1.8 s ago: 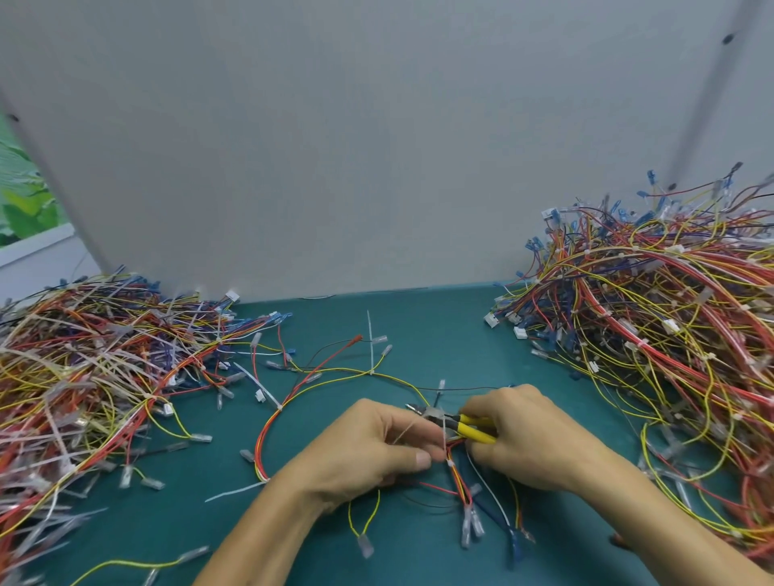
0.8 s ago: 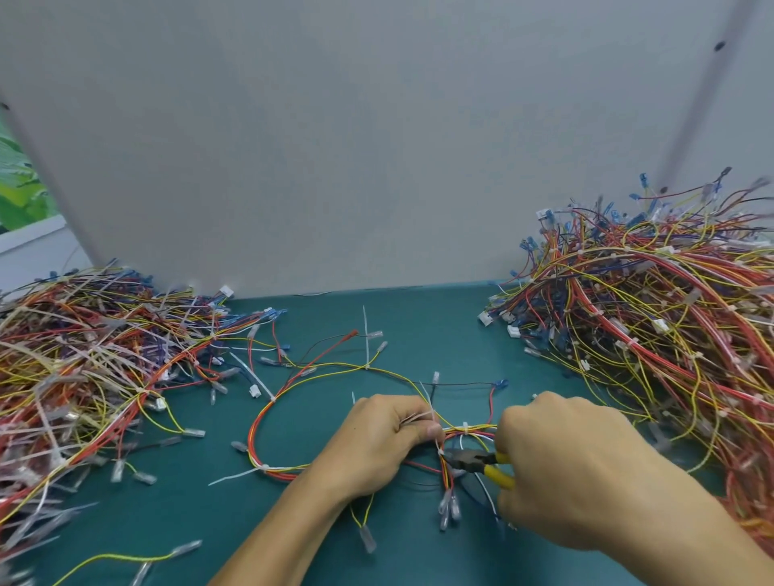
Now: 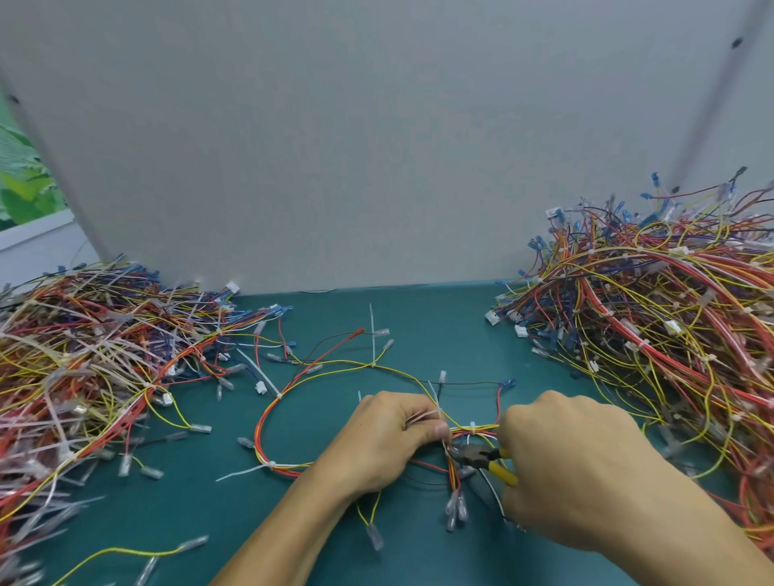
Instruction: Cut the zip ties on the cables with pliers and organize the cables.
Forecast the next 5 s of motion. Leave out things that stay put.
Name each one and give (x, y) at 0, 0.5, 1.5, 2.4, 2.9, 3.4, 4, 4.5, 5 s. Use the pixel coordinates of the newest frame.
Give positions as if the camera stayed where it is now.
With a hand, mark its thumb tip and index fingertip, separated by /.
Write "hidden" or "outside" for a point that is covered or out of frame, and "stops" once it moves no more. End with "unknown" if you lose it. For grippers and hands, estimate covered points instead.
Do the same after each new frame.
yellow-handled cutting pliers: (493, 463) (485, 466) (497, 422) (445, 442) (442, 452) (442, 449) (441, 451) (442, 454) (405, 438)
red and yellow cable bundle: (411, 460) (411, 460) (372, 459) (371, 456) (373, 465) stops
bunch of white zip tie offcuts: (420, 416) (421, 415) hidden (368, 400) (373, 406) (372, 406) (374, 407) (371, 400) (264, 367)
left hand: (447, 422)/(438, 433) (450, 425)/(442, 443) (389, 374)/(392, 387) (390, 413)/(357, 435) (394, 414)/(379, 437) (395, 415)/(392, 437) (395, 416)/(394, 436) (389, 401)/(391, 431) (277, 335)/(304, 330)
right hand: (496, 462)/(531, 446) (479, 452)/(495, 440) (503, 433)/(521, 416) (456, 449)/(461, 429) (456, 457)/(459, 436) (458, 457)/(457, 436) (465, 457)/(470, 434) (466, 456)/(478, 437) (408, 445)/(401, 423)

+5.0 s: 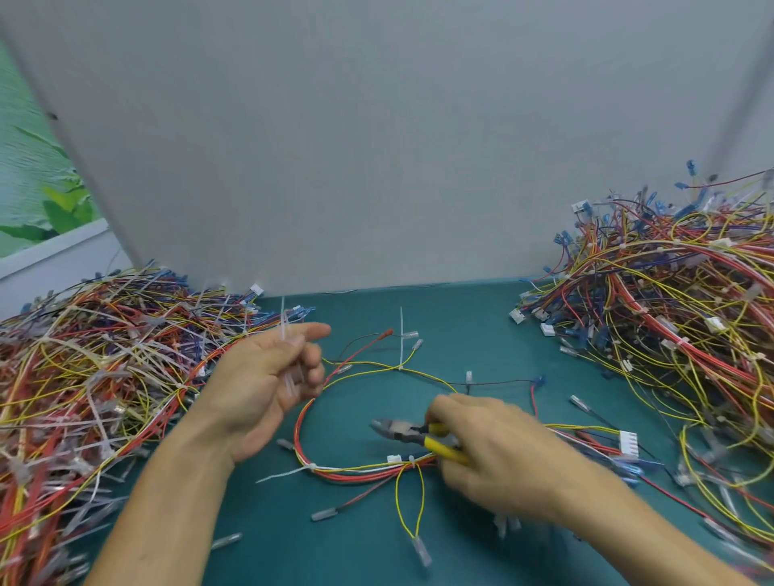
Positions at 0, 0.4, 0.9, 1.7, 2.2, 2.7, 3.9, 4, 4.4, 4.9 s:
yellow-handled cutting pliers: (432, 440) (454, 447) (445, 442) (417, 478) (412, 485) (412, 493) (415, 502) (416, 478) (402, 467) (392, 468)
red and yellow cable bundle: (397, 468) (430, 475) (430, 477) (382, 488) (371, 493) (359, 498) (395, 557) (400, 556) stops
bunch of white zip tie offcuts: (290, 369) (296, 372) (344, 430) (345, 431) (346, 432) (347, 429) (307, 415) (309, 421) (315, 413) (314, 414)
left hand: (302, 336)/(328, 331) (329, 421)/(340, 398) (341, 497)/(355, 461) (359, 447)/(354, 462) (360, 452)/(355, 462) (360, 449)/(356, 462) (332, 455)/(339, 437) (336, 447)/(340, 442) (343, 432)/(338, 440) (341, 437)/(332, 447)
right hand: (435, 446)/(427, 424) (459, 456)/(449, 430) (442, 448)/(426, 419) (426, 480)/(436, 474) (427, 483)/(437, 477) (429, 484)/(426, 484) (418, 520)/(422, 506) (419, 492)/(428, 480) (404, 461)/(410, 455) (404, 464)/(404, 456)

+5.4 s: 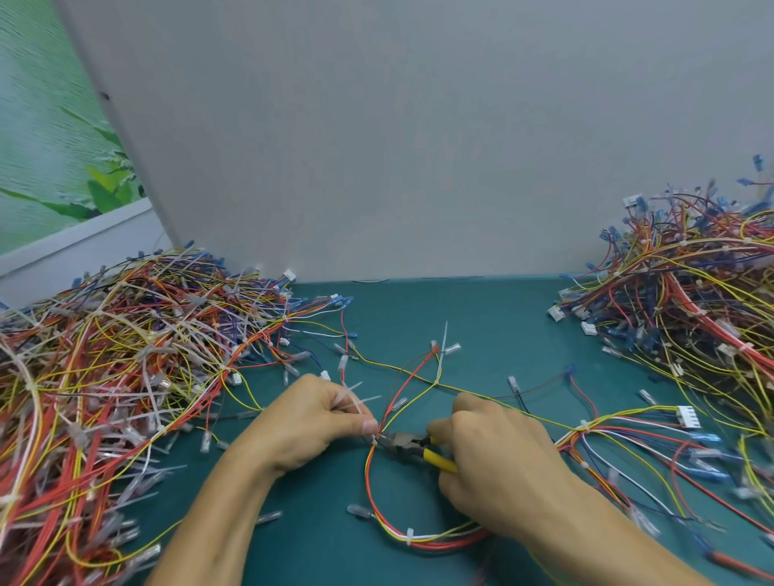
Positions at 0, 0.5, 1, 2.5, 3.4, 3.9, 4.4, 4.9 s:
yellow-handled cutting pliers: (429, 454) (425, 457) (426, 459) (509, 388) (502, 405) (485, 396) (484, 407) (481, 408)
red and yellow cable bundle: (438, 540) (438, 540) (439, 539) (469, 526) (471, 519) (467, 524) stops
bunch of white zip tie offcuts: (352, 400) (351, 400) (351, 399) (387, 372) (412, 354) (402, 369) (423, 363) (426, 365)
left hand: (376, 424)/(370, 431) (377, 423)/(370, 430) (376, 423)/(370, 431) (410, 374)/(416, 379) (434, 359)/(420, 378) (430, 367)/(422, 385) (434, 366)/(412, 390) (437, 366)/(413, 390)
right hand: (443, 453)/(439, 443) (443, 452)/(437, 441) (443, 452)/(435, 442) (519, 397)/(522, 397) (518, 412)/(522, 408) (498, 392)/(493, 382) (497, 400)/(494, 390) (493, 403)/(490, 395)

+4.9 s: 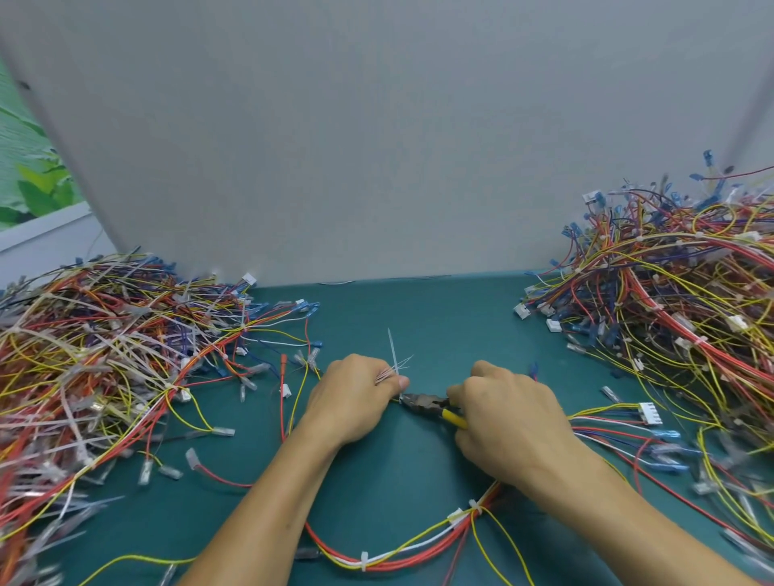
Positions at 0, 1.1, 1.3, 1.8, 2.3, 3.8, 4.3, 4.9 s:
yellow-handled cutting pliers: (446, 413) (450, 415) (446, 414) (443, 414) (473, 374) (472, 428) (474, 414) (489, 386)
red and yellow cable bundle: (435, 539) (436, 539) (436, 539) (435, 538) (435, 541) (470, 495) (459, 489) (433, 482)
bunch of white zip tie offcuts: (391, 371) (395, 376) (394, 371) (394, 369) (377, 341) (486, 572) outside outside
left hand: (402, 371)/(376, 398) (401, 376)/(368, 400) (401, 371)/(368, 398) (398, 369)/(376, 401) (377, 367)/(379, 390) outside outside (338, 434)/(282, 465)
right hand: (459, 408)/(455, 400) (468, 422)/(472, 415) (463, 417)/(465, 411) (460, 404)/(454, 400) (480, 382)/(484, 379) (498, 421)/(490, 395) (498, 416)/(498, 400) (505, 401)/(514, 395)

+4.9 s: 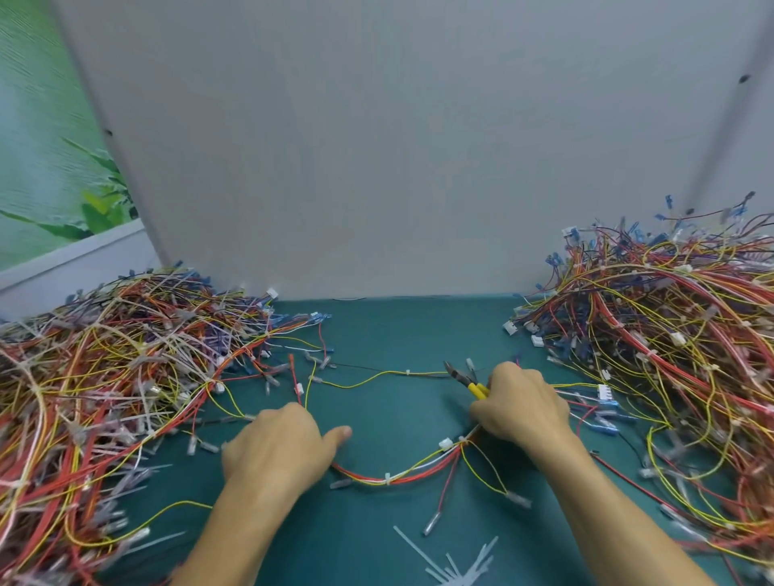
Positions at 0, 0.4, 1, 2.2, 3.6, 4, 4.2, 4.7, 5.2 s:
yellow-handled cutting pliers: (475, 388) (480, 390) (521, 313) (517, 345) (539, 312) (649, 175) (636, 192) (615, 218) (619, 251)
red and yellow cable bundle: (426, 468) (431, 473) (423, 421) (428, 411) (455, 418) (515, 324) (562, 314) (663, 292) (649, 310)
left hand: (348, 420)/(302, 442) (329, 442)/(312, 456) (359, 329)/(365, 327) (369, 337)/(377, 325) (390, 366)/(392, 358) (393, 379)/(391, 394) (396, 378)/(392, 395) (394, 386)/(386, 395) (392, 387)/(386, 393)
right hand: (489, 400)/(496, 396) (494, 399)/(499, 389) (479, 321)/(496, 302) (490, 319)/(501, 307) (496, 310)/(508, 291) (587, 172)/(603, 150) unknown

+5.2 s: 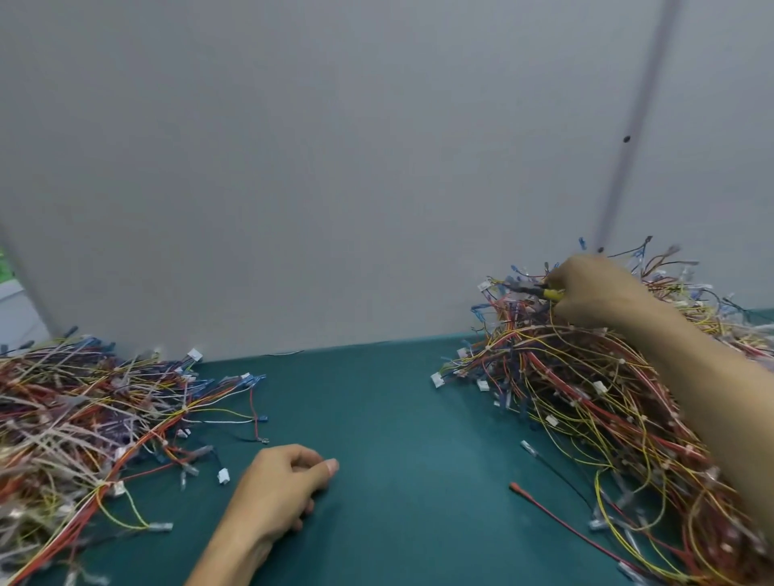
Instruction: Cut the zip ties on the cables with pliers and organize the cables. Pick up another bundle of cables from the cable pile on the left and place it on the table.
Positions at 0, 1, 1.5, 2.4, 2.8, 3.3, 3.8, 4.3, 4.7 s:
yellow-handled cutting pliers: (548, 294) (397, 475) (396, 478) (394, 477) (394, 477) (394, 478) (436, 417) (466, 420) (486, 405)
red and yellow cable bundle: (106, 483) (106, 483) (102, 490) (202, 352) (227, 335) (252, 358) (252, 511) (274, 493) (308, 458)
left hand: (334, 462)/(328, 470) (283, 435)/(285, 440) (186, 402)/(194, 394) (186, 350)/(197, 342) (240, 327)/(237, 300) (281, 314)/(272, 294) (399, 401)/(389, 362) (427, 449)/(421, 389) (400, 498)/(387, 479)
right hand: (563, 303)/(548, 291) (371, 477)/(391, 459) (370, 475)/(387, 458) (371, 474)/(386, 458) (372, 475)/(388, 460) (372, 471)/(388, 455) (399, 397)/(397, 396) (454, 379)/(461, 380) (475, 361)/(482, 367)

